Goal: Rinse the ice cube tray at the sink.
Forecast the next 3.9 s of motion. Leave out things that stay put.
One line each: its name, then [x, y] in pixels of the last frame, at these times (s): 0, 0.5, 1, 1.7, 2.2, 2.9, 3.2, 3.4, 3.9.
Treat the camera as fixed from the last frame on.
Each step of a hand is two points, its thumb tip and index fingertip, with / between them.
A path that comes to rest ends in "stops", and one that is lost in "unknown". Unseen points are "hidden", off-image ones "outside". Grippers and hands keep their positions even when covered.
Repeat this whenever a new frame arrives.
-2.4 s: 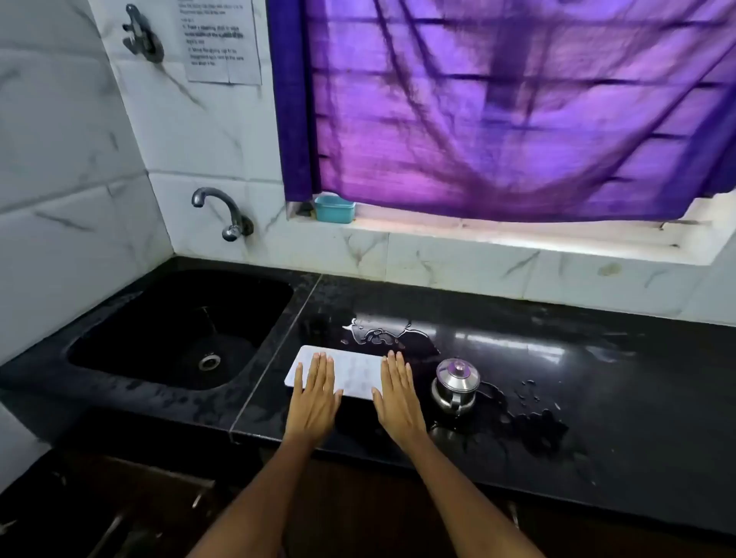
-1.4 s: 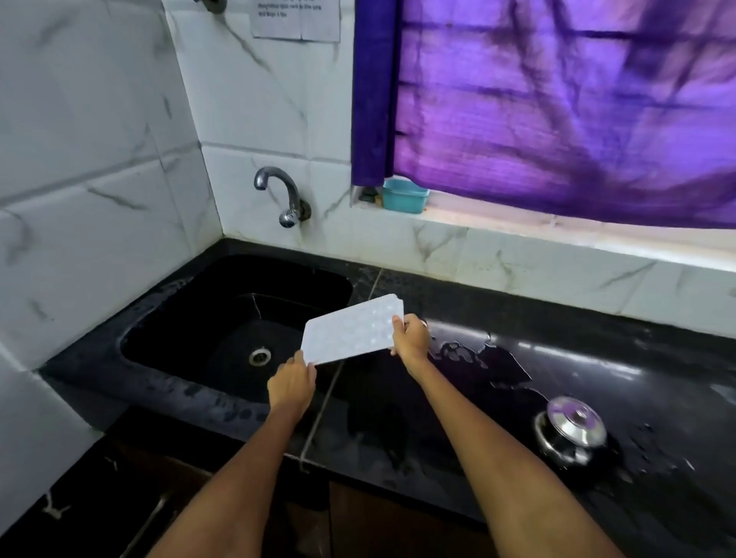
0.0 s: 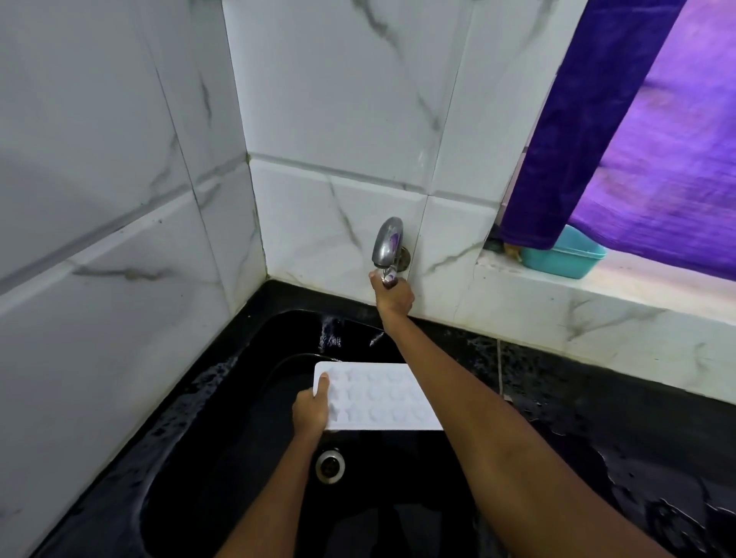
white ice cube tray: [382, 397] [391, 379] [396, 370] [417, 355] [427, 343] [426, 340] [428, 342] [429, 330] [405, 325]
left hand: [324, 376]/[327, 406] [333, 358]/[342, 384] [339, 347]/[345, 376] [345, 329]/[354, 355] [345, 321]/[356, 340] [342, 322]/[353, 341] [343, 322]/[351, 341] [343, 321]/[356, 339] [322, 313]/[336, 333]
right hand: [372, 273]/[382, 284] [378, 274]/[381, 287] [375, 276]/[379, 287] [373, 320]/[362, 317] [372, 328]/[368, 313] [357, 335]/[364, 318] [363, 336]/[367, 318] [357, 329]/[362, 311] [360, 330]/[379, 306]

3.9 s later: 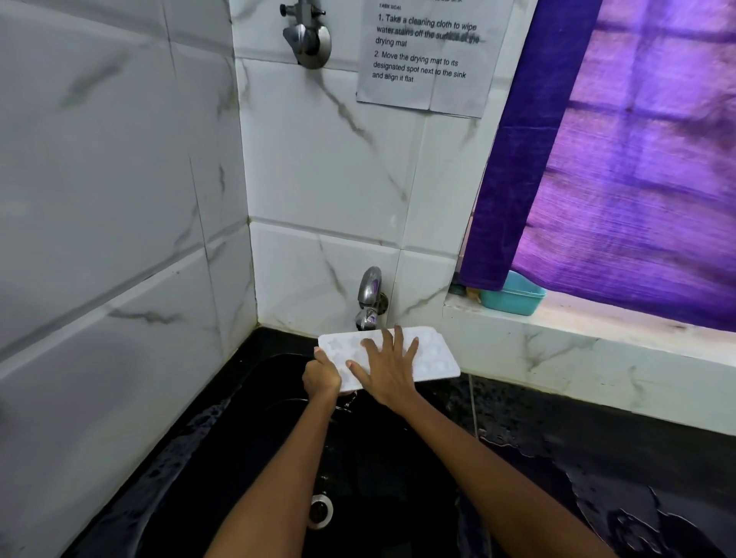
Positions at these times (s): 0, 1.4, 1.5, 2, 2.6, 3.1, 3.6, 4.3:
white ice cube tray: [386, 358] [379, 374] [373, 370] [370, 374] [366, 370] [349, 377] [340, 381] [339, 379]
left hand: [315, 349]/[326, 368] [303, 362]/[309, 382] [295, 361]/[303, 382] [292, 362]/[301, 384] [289, 362]/[298, 383] [270, 371]/[281, 392] [259, 376]/[271, 398] [260, 377]/[273, 398]
right hand: [350, 360]/[364, 342] [337, 381]/[343, 356] [340, 378]/[340, 352] [343, 370]/[352, 351] [339, 377]/[349, 349] [342, 372]/[353, 352] [333, 383]/[344, 359] [355, 362]/[370, 353]

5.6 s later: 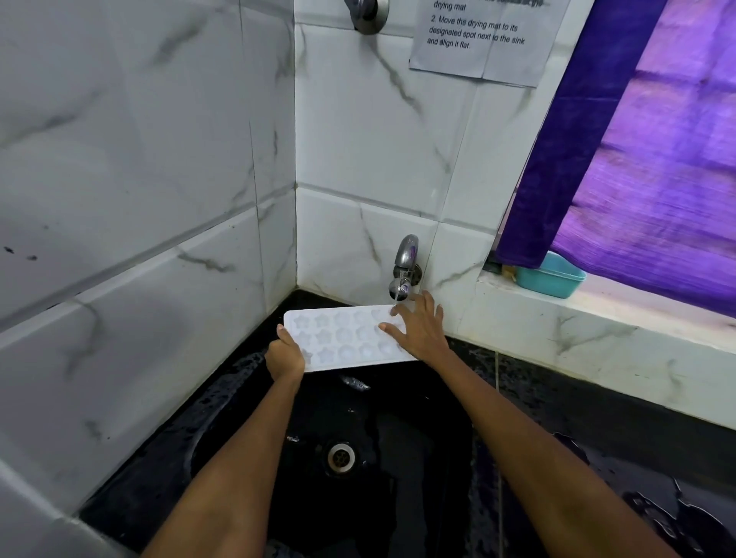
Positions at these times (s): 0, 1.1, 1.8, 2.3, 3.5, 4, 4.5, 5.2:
white ice cube tray: [352, 337] [357, 370] [348, 362] [338, 336] [354, 325] [366, 327] [361, 321] [385, 320]
left hand: [278, 326]/[288, 348] [316, 371]/[313, 373] [295, 355]/[304, 375] [287, 330]/[295, 353] [303, 322]/[313, 347] [313, 321]/[321, 345] [308, 315]/[317, 339] [331, 310]/[338, 336]
right hand: [382, 324]/[394, 314] [407, 368]/[416, 357] [396, 347]/[402, 336] [381, 333]/[384, 322] [381, 325]/[395, 307] [380, 333]/[393, 314] [377, 326]/[389, 307] [399, 320]/[399, 313]

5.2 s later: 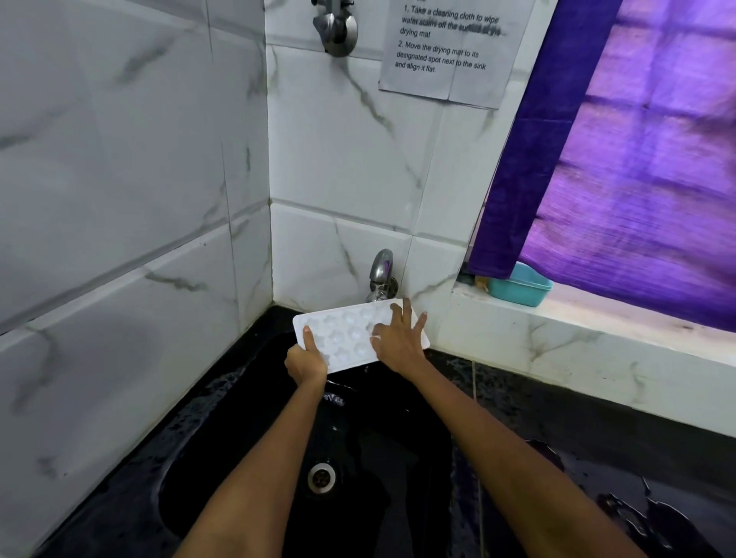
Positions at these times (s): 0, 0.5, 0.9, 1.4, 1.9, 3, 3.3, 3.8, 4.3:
white ice cube tray: [361, 335] [359, 330] [356, 329] [367, 330] [379, 327] [370, 340] [364, 381] [368, 384] [389, 326]
left hand: [306, 326]/[314, 353] [304, 320]/[312, 347] [300, 320]/[308, 346] [311, 324]/[319, 348] [326, 316]/[336, 341] [319, 324]/[326, 347] [316, 380]/[315, 375] [319, 370]/[321, 372] [340, 311]/[343, 327]
right hand: [374, 335]/[375, 327] [360, 337]/[370, 324] [350, 338]/[363, 323] [367, 332]/[379, 317] [378, 335]/[370, 323] [397, 330]/[434, 305] [405, 384]/[421, 381] [405, 371]/[420, 367] [407, 328]/[389, 330]

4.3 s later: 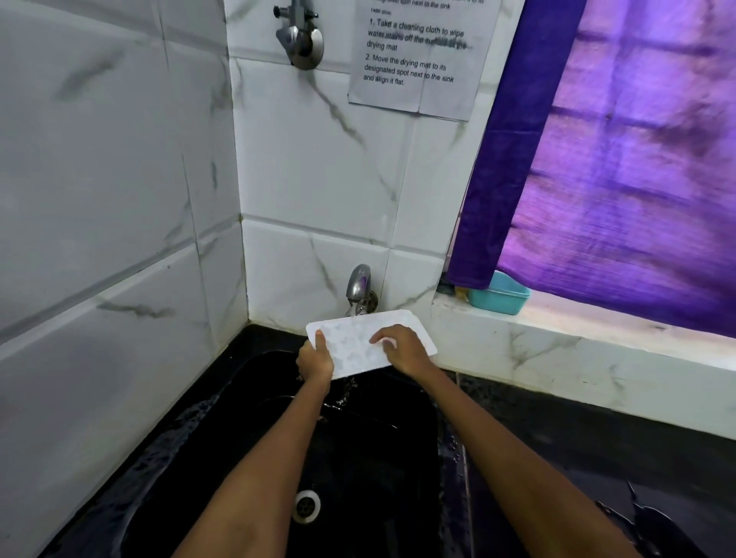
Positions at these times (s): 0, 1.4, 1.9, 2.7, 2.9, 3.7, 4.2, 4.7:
white ice cube tray: [370, 343] [372, 343] [385, 345] [375, 341] [367, 346] [336, 401] [292, 418] [316, 424]
left hand: [318, 331]/[322, 346] [321, 335]/[332, 342] [329, 339]/[348, 348] [313, 339]/[332, 346] [307, 353]/[325, 358] [290, 419]/[276, 410] [281, 411]/[272, 416] [295, 415]/[300, 433]
right hand: [388, 345]/[370, 348] [337, 366]/[346, 343] [343, 366]/[345, 351] [344, 358]/[345, 347] [395, 338]/[421, 318] [394, 390]/[394, 386] [343, 369]/[343, 363] [329, 386]/[335, 375]

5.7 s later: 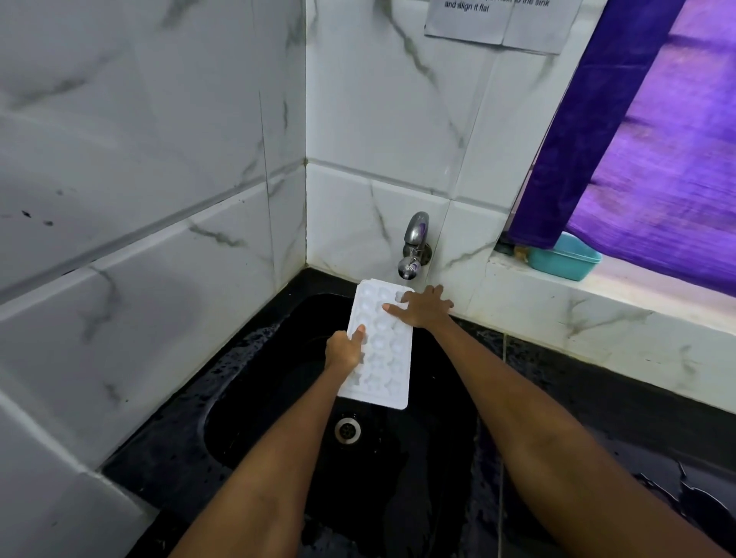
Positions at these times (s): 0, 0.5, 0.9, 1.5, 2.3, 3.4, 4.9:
white ice cube tray: [378, 342] [379, 334] [371, 344] [375, 334] [386, 316] [393, 304] [383, 285]
left hand: [360, 324]/[359, 340] [361, 317]/[362, 332] [355, 326]/[358, 343] [352, 322]/[357, 337] [363, 303]/[364, 322] [372, 291]/[373, 313] [364, 278]/[365, 297]
right hand: [382, 307]/[399, 297] [389, 300]/[402, 289] [384, 312]/[396, 298] [384, 316]/[394, 288] [384, 300]/[396, 285] stops

